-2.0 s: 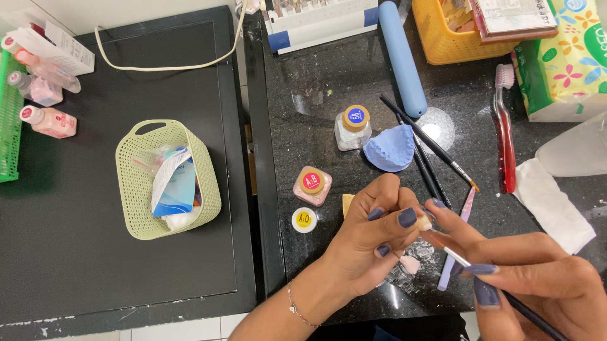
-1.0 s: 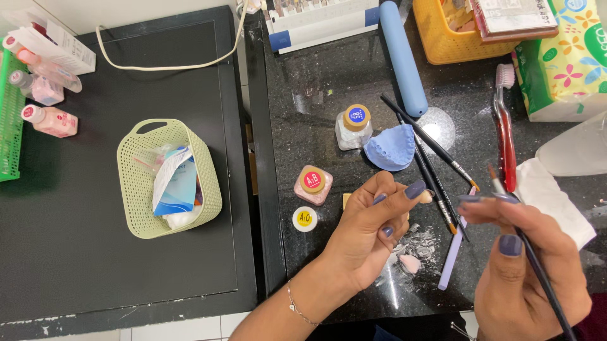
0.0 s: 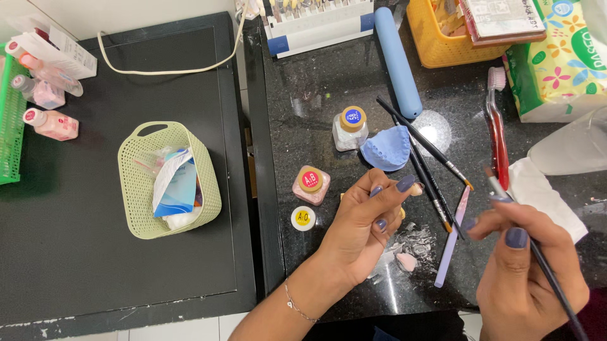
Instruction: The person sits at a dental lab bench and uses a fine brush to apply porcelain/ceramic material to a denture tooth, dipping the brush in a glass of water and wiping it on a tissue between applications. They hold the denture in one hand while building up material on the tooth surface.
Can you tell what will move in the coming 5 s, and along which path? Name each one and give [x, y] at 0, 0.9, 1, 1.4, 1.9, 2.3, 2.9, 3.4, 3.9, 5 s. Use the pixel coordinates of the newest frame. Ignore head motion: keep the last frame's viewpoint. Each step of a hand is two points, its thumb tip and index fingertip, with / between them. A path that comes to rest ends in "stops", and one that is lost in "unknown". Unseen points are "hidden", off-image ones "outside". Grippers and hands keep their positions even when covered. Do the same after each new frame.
fine black-handled brush: [539, 258] [532, 249] [512, 255] [496, 248] [498, 246] [504, 243] [513, 237] [518, 234] [570, 297] hidden
left hand: [400, 190]/[380, 196] [390, 180]/[373, 187] [391, 180]/[374, 187] [396, 181]/[375, 190] [398, 184]/[378, 190] [401, 184]/[381, 190] [406, 186]/[381, 195] [411, 190]/[381, 198] [403, 186]/[380, 197] [402, 191]/[365, 207]
right hand: [515, 231]/[508, 217] [516, 315]/[507, 276] [558, 320]/[549, 286] [574, 320]/[545, 282] [583, 320]/[549, 280] [594, 316]/[552, 279] outside/[559, 279] outside/[568, 270] outside/[580, 269] outside/[603, 227]

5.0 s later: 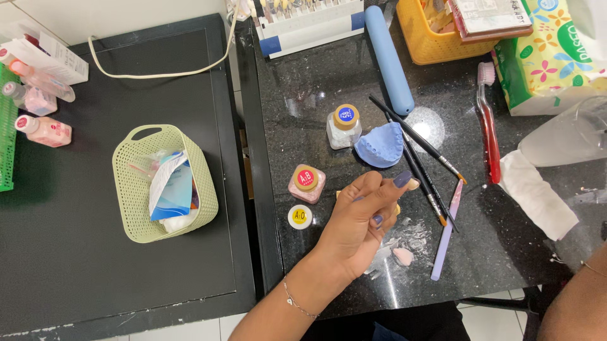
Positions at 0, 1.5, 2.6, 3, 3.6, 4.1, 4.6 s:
small ivory denture tooth: [413, 184] [412, 188] [422, 193] [424, 193] [410, 188] stops
fine black-handled brush: hidden [552, 251] [505, 244] [508, 243] hidden hidden [581, 204]
left hand: [396, 187]/[360, 204] [398, 188]/[364, 204] [406, 192]/[375, 205] [406, 192]/[377, 204] [394, 188]/[364, 203] stops
right hand: outside/[593, 216] [533, 227]/[532, 224] [487, 230]/[482, 228] [489, 231]/[488, 227] [576, 205]/[575, 208] [579, 204]/[575, 203] [573, 227]/[564, 219]

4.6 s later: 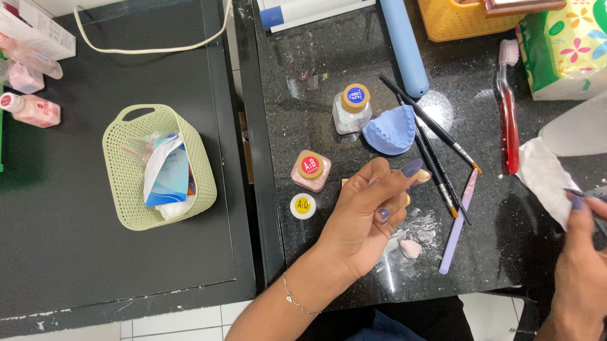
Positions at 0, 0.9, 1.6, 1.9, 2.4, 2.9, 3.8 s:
small ivory denture tooth: [423, 175] [433, 188] stops
fine black-handled brush: [596, 197] [521, 235] [524, 234] [519, 237] [518, 238] [520, 236] [523, 233]
left hand: [405, 177]/[374, 193] [413, 186]/[386, 194] stops
right hand: [585, 220]/[576, 211] [476, 218]/[495, 214] [477, 214]/[497, 215] [474, 216]/[493, 218] [472, 214]/[492, 217] [472, 212]/[493, 212] [477, 215]/[493, 212]

